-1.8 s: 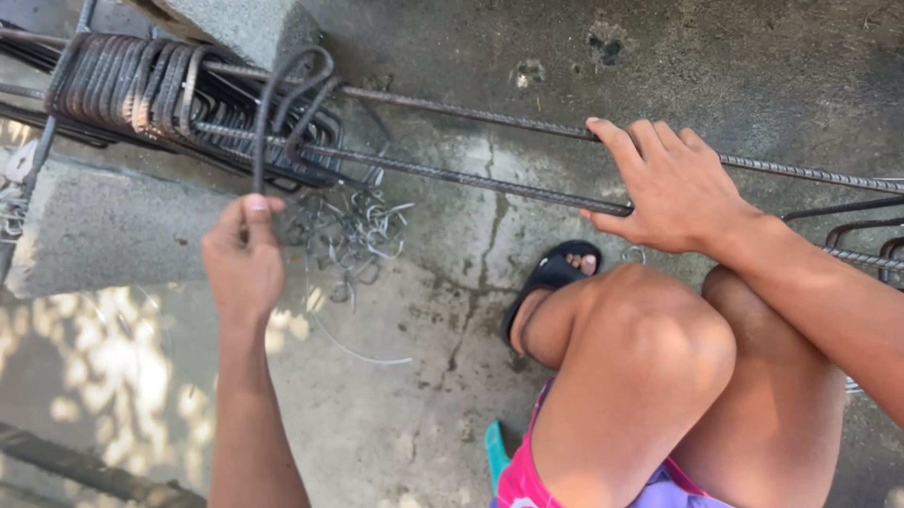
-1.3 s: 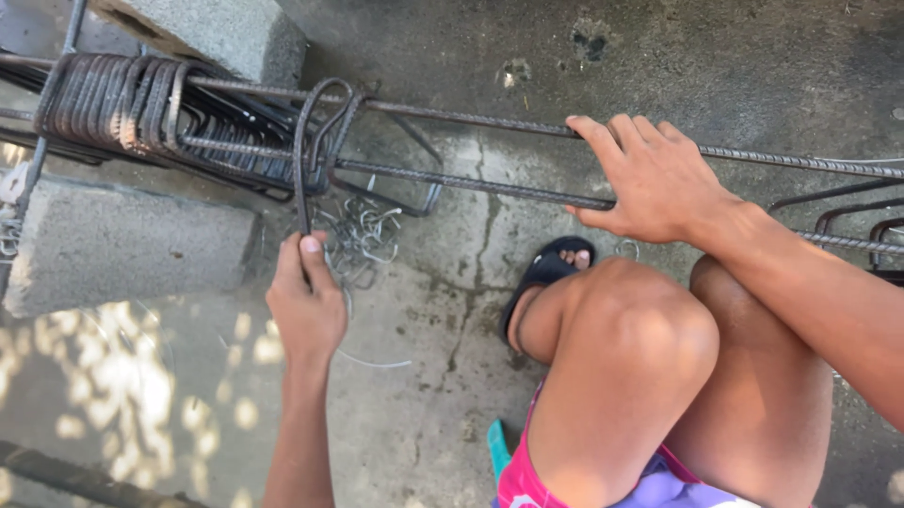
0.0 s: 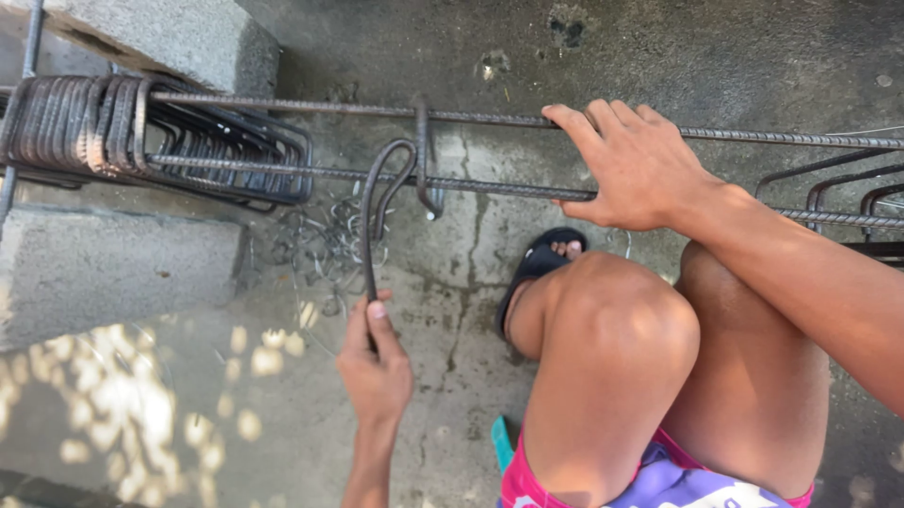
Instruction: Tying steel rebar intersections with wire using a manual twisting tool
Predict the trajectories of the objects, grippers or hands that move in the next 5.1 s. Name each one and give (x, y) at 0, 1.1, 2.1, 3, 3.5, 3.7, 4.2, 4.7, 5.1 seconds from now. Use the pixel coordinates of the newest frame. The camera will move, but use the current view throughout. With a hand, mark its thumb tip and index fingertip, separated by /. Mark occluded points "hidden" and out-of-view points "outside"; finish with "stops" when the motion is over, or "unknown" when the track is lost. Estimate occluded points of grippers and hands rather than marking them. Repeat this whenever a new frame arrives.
looped steel rebar twisting hook: (367, 261) (350, 210) (327, 212) (453, 176) (496, 193) (503, 225) (483, 204) (520, 290) (543, 308)
rectangular steel rebar stirrup: (425, 158) (533, 166) (533, 166) (533, 166) (533, 166) (540, 167) (568, 168) (590, 172) (660, 179)
left hand: (378, 311)/(388, 293) (370, 270)/(394, 272) (368, 289)/(381, 312) (462, 228)/(480, 209) (492, 239)/(512, 231) (494, 267)/(516, 270) (494, 261)/(512, 255) (523, 355)/(548, 349) (541, 352)/(566, 358)
right hand: (564, 203)/(555, 105) (595, 115)/(630, 133) (637, 102)/(659, 136) (753, 90)/(761, 117) (747, 97)/(754, 124) stops

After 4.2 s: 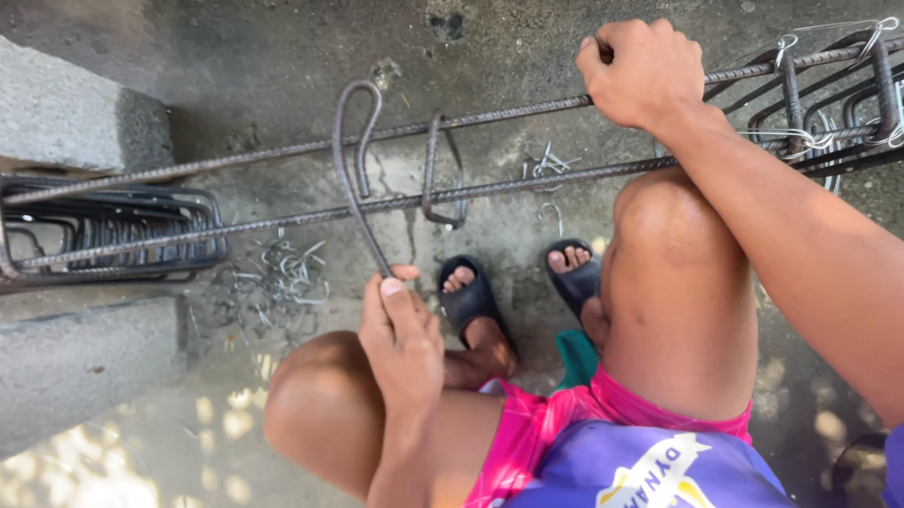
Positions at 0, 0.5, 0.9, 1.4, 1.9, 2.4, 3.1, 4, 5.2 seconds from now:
looped steel rebar twisting hook: (366, 233) (432, 304) (462, 314) (418, 233) (429, 224) (455, 225) (465, 259) (548, 274) (562, 266)
rectangular steel rebar stirrup: (439, 172) (467, 168) (541, 152) (541, 152) (541, 152) (541, 152) (541, 152) (604, 145) (635, 142)
left hand: (394, 286)/(412, 273) (450, 368)/(475, 354) (469, 358)/(495, 356) (435, 290)/(458, 284) (447, 276)/(474, 273) (463, 278)/(489, 275) (479, 319)/(506, 319) (544, 334)/(570, 337) (550, 319)/(578, 329)
right hand: (593, 47)/(610, 74) (598, 46)/(615, 76) (594, 45)/(612, 70) (606, 25)/(626, 56) (746, 3)/(761, 3) (740, 29)/(736, 45) (753, 139)/(774, 134) (729, 135)/(763, 116) (725, 139)/(751, 115)

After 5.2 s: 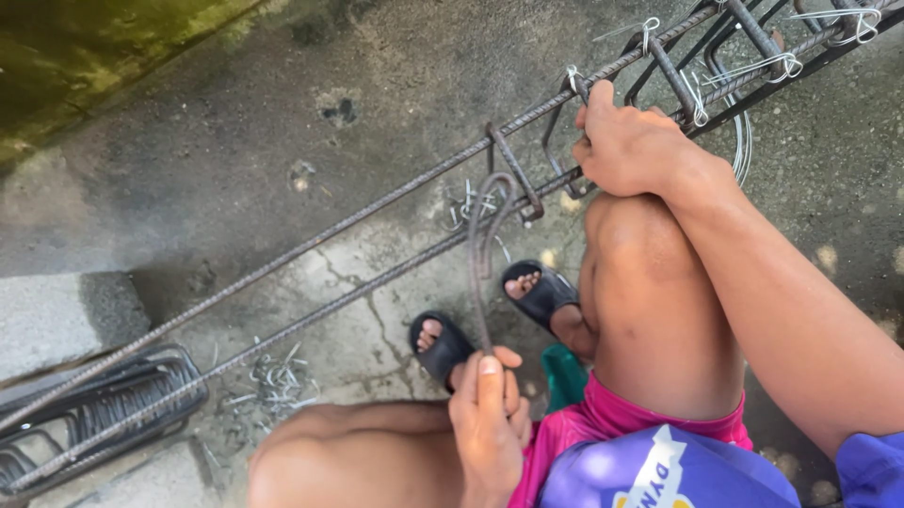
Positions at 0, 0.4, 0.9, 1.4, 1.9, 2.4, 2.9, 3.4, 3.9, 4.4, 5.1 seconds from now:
looped steel rebar twisting hook: (480, 310) (452, 290) (480, 248) (464, 269) (486, 300) (488, 294) (373, 209) (443, 293) (406, 166) stops
rectangular steel rebar stirrup: (514, 172) (520, 163) (523, 169) (522, 161) (526, 162) (520, 157) (538, 159) stops
left hand: (484, 364)/(512, 365) (467, 343)/(492, 343) (486, 296)/(512, 297) (480, 327)/(503, 331) (500, 363)/(527, 359) (494, 349)/(521, 349) (363, 266)/(345, 254) (405, 314)/(377, 310) (443, 212)/(421, 190) (425, 205)/(396, 191) (415, 198)/(389, 186)
right hand: (586, 148)/(603, 119) (585, 149)/(597, 117) (583, 149)/(597, 122) (584, 150)/(590, 123) (583, 150)/(594, 120) (586, 132)/(592, 115) (670, 119)/(656, 104) (527, 290)/(517, 278) (437, 264)/(426, 262) (693, 188)/(667, 209) (684, 212)/(686, 226)

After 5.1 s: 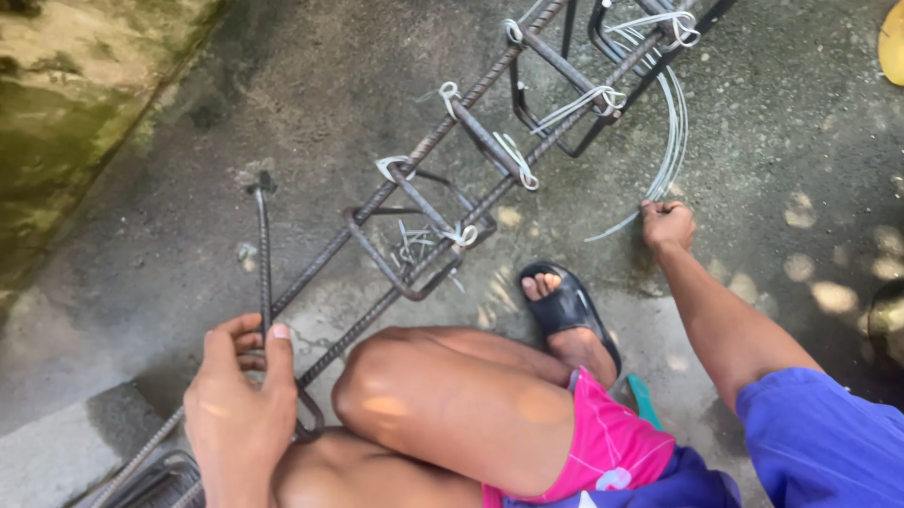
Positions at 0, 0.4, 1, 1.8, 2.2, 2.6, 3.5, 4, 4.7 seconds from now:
looped steel rebar twisting hook: (267, 303) (280, 312) (249, 350) (127, 507) stops
strand of silver tie wire: hidden hidden outside (127, 303) (90, 228) (161, 203) (13, 253) (31, 260) (59, 264)
left hand: (277, 341)/(253, 331) (286, 341)/(266, 331) (236, 353)/(183, 319) (12, 446)/outside outside (76, 424)/(92, 388) (128, 400)/(139, 361) (158, 381)/(157, 350) (179, 371)/(173, 348)
right hand: (649, 204)/(655, 217) (665, 205)/(667, 213) (531, 352)/(493, 341) (463, 255)/(474, 242) (409, 225)/(380, 228) (456, 190)/(440, 216) (354, 290)/(330, 270) (300, 330)/(284, 318) (283, 347)/(268, 340)

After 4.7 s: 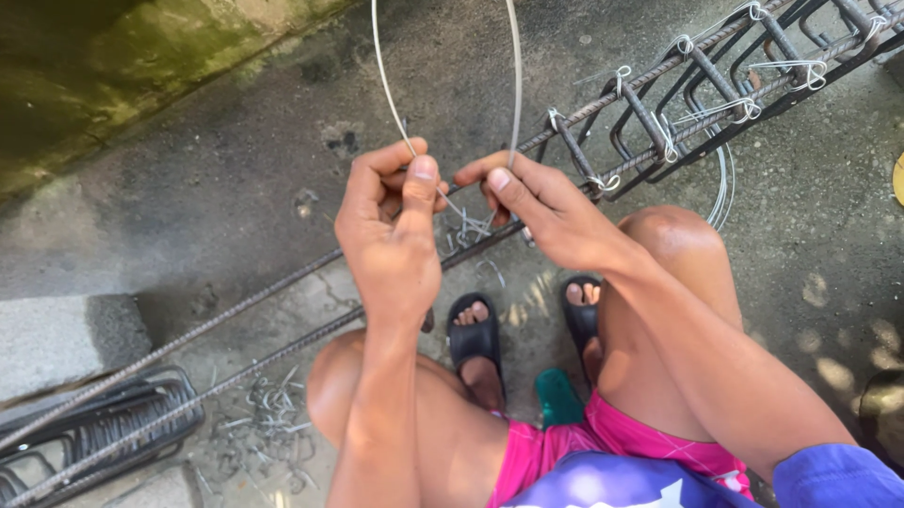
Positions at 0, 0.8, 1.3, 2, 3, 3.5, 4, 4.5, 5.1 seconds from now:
strand of silver tie wire: (379, 49) (472, 40) (506, 52) (484, 49) (491, 55) (484, 55) (486, 58) (517, 63) (600, 103)
left hand: (427, 167)/(422, 151) (470, 175)/(466, 155) (514, 215)/(522, 223) (526, 232)/(527, 254) (537, 255)/(535, 277) (530, 262)/(535, 277) (534, 256)/(529, 275) (543, 263)/(527, 284) (568, 292)/(562, 311)
right hand: (495, 181)/(463, 185) (473, 224)/(480, 232) (501, 178)/(490, 179) (498, 193)/(491, 193) (500, 195)/(509, 227) (495, 211)/(501, 230) (494, 202)/(502, 223) (507, 175)/(531, 229) (585, 113)/(592, 180)

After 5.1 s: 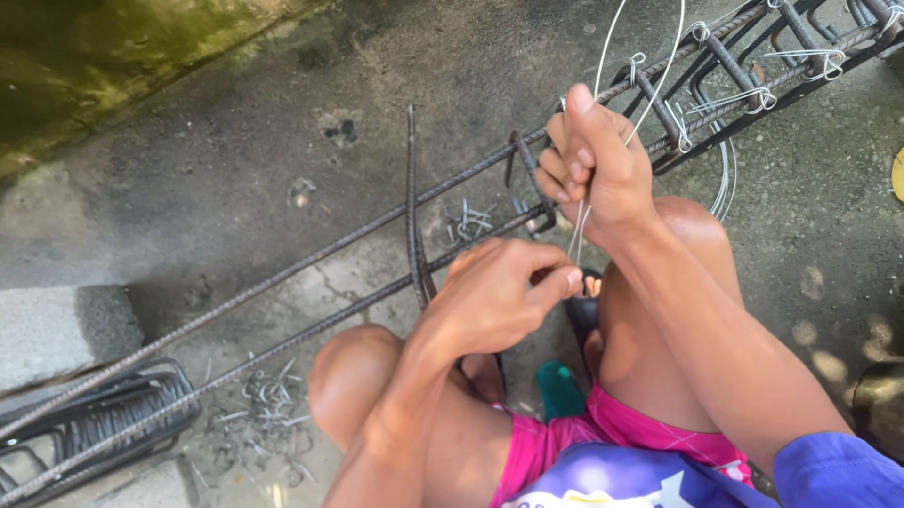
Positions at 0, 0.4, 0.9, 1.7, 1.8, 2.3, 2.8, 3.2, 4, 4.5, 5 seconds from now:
strand of silver tie wire: (600, 85) (590, 115) (592, 139) (628, 152) (632, 159) (619, 158) (592, 169) (627, 189) (590, 227) (578, 214) (581, 205)
left hand: (568, 279)/(561, 299) (568, 277)/(559, 284) (575, 296)/(571, 315) (572, 308)/(556, 332) (576, 314)/(558, 338) (560, 293)/(544, 310) (563, 258)/(580, 243) (583, 271)/(608, 276) (597, 252)/(587, 272) (567, 233)/(556, 294) (578, 227)/(573, 289)
right hand: (585, 96)/(592, 165) (572, 93)/(575, 170) (564, 96)/(587, 179) (677, 34)/(647, 122) (657, 43)/(655, 135) (686, 30)/(648, 74) (669, 40)/(615, 111) (662, 53)/(660, 132) (613, 85)/(606, 166) (636, 138)/(586, 117) (623, 119)/(588, 118)

